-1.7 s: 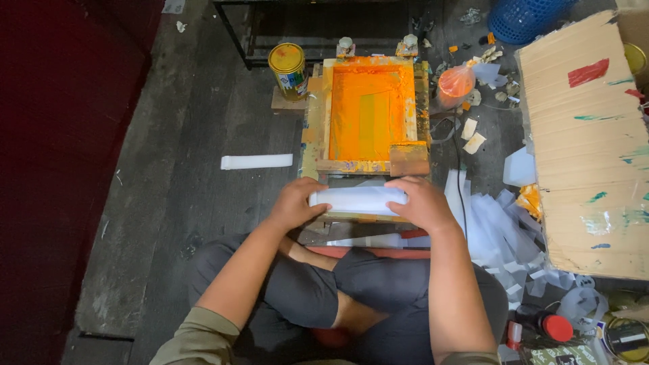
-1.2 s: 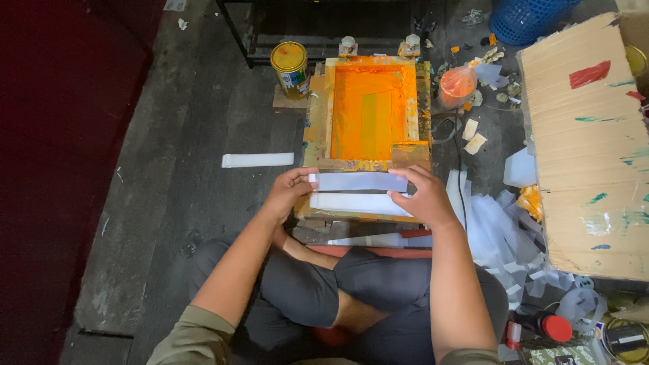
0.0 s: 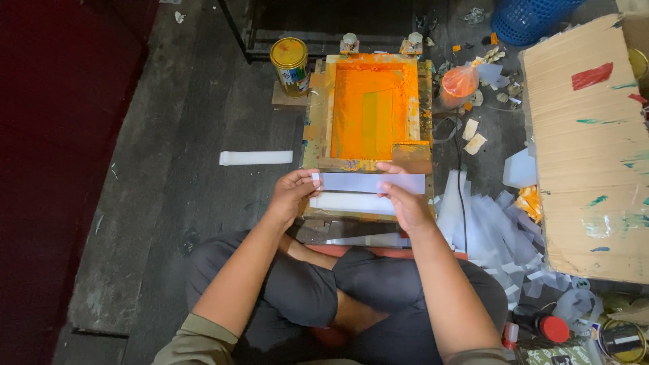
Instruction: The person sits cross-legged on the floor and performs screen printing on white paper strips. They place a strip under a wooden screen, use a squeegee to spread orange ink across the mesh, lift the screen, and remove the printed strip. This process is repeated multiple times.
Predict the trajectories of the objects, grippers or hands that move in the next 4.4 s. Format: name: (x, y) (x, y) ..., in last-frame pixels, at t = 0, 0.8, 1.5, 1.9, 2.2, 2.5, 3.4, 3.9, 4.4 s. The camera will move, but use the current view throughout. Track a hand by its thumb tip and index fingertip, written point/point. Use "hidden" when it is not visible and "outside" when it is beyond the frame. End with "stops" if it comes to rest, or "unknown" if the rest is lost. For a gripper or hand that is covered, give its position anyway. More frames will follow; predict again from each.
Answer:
translucent white strip with folded end: (369, 182) (387, 203) (380, 191) (360, 183) (350, 179) (340, 176) (337, 172) (322, 183) (310, 191)
left hand: (318, 183)/(317, 172) (337, 202)/(336, 190) (333, 194)/(330, 186) (315, 179)/(313, 173) (303, 174)/(304, 169) (293, 170)/(293, 166) (306, 168)/(314, 177) (322, 183)/(326, 171) (341, 189)/(336, 181)
right hand: (384, 184)/(382, 162) (347, 204)/(341, 190) (360, 193)/(354, 183) (372, 187)/(368, 176) (374, 184)/(372, 174) (376, 183)/(372, 173) (387, 178)/(379, 167) (373, 185)/(364, 177) (362, 191)/(350, 186)

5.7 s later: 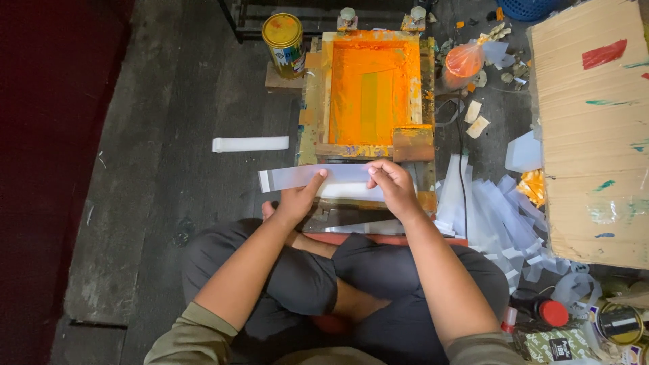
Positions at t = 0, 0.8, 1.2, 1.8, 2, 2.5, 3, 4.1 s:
translucent white strip with folded end: (316, 175) (321, 171) (327, 170) (343, 155) (344, 154) (347, 150) (344, 154) (350, 155)
left hand: (320, 176)/(318, 175) (318, 173)/(318, 175) (322, 174)/(323, 178) (304, 156)/(308, 160) (298, 156)/(301, 152) (296, 154)/(298, 149) (293, 156)/(297, 150) (300, 156)/(301, 144)
right hand: (371, 170)/(363, 171) (386, 161)/(380, 155) (375, 166)/(374, 168) (392, 155)/(390, 158) (393, 156)/(391, 156) (393, 156)/(391, 155) (393, 156)/(391, 149) (394, 161)/(397, 156)

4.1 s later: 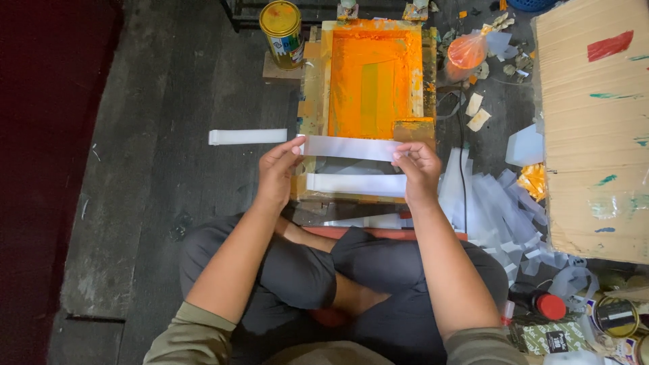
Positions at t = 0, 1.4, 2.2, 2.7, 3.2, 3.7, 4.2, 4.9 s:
translucent white strip with folded end: (351, 148) (358, 158) (390, 176) (393, 180) (393, 178) (386, 177) (367, 178) (339, 171)
left hand: (300, 149)/(300, 136) (311, 154)/(306, 150) (336, 181)/(339, 166) (342, 193)/(347, 174) (341, 191)/(347, 177) (335, 175)/(333, 181) (320, 155)/(319, 170) (284, 147)/(291, 168)
right hand: (396, 155)/(398, 149) (384, 172)/(381, 145) (369, 174)/(364, 152) (356, 180)/(349, 165) (358, 178)/(350, 167) (361, 177)/(353, 168) (362, 176)/(355, 166) (365, 175)/(358, 163)

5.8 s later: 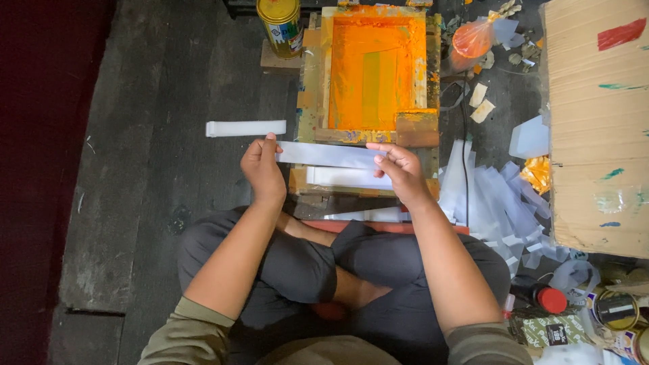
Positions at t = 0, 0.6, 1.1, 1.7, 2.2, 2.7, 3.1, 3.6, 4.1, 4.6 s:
translucent white strip with folded end: (331, 155) (336, 145) (316, 166) (304, 174) (304, 175) (342, 156) (353, 159) stops
left hand: (271, 136)/(277, 156) (279, 142)/(295, 120) (328, 166)/(328, 136) (341, 171)/(348, 155) (324, 180)/(316, 167) (298, 152)/(296, 149) (300, 157)/(298, 149) stops
right hand: (378, 158)/(370, 144) (386, 151)/(380, 139) (371, 162)/(363, 151) (353, 182)/(344, 161) (352, 185)/(345, 164) (397, 167)/(389, 148) (411, 167)/(401, 148) (410, 173)/(402, 154) (411, 171)/(400, 156) (406, 169)/(400, 161)

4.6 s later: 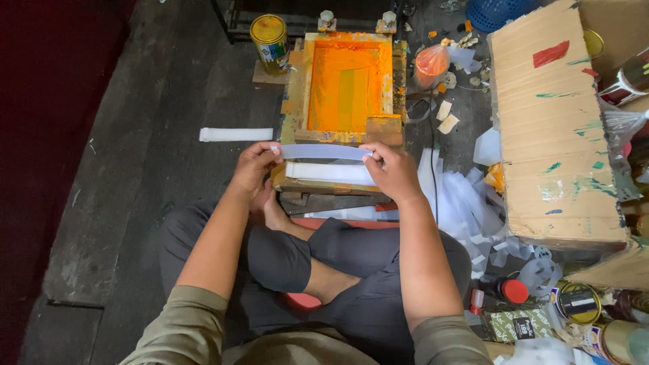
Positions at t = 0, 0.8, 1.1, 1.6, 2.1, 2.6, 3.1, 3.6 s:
translucent white strip with folded end: (322, 151) (319, 150) (321, 151) (324, 157) (324, 167) (329, 182) (341, 205) (339, 198)
left hand: (278, 152)/(279, 146) (277, 153)/(277, 145) (273, 162)/(281, 144) (278, 160)/(282, 146) (284, 164)/(271, 158) (286, 176)/(276, 170) (299, 197)/(286, 191) (291, 189)/(275, 193)
right hand: (368, 157)/(362, 149) (370, 155)/(357, 147) (364, 153)/(361, 149) (363, 157)/(368, 135) (365, 170)/(366, 144) (335, 194)/(327, 196) (309, 209)/(307, 214) (324, 193)/(318, 182)

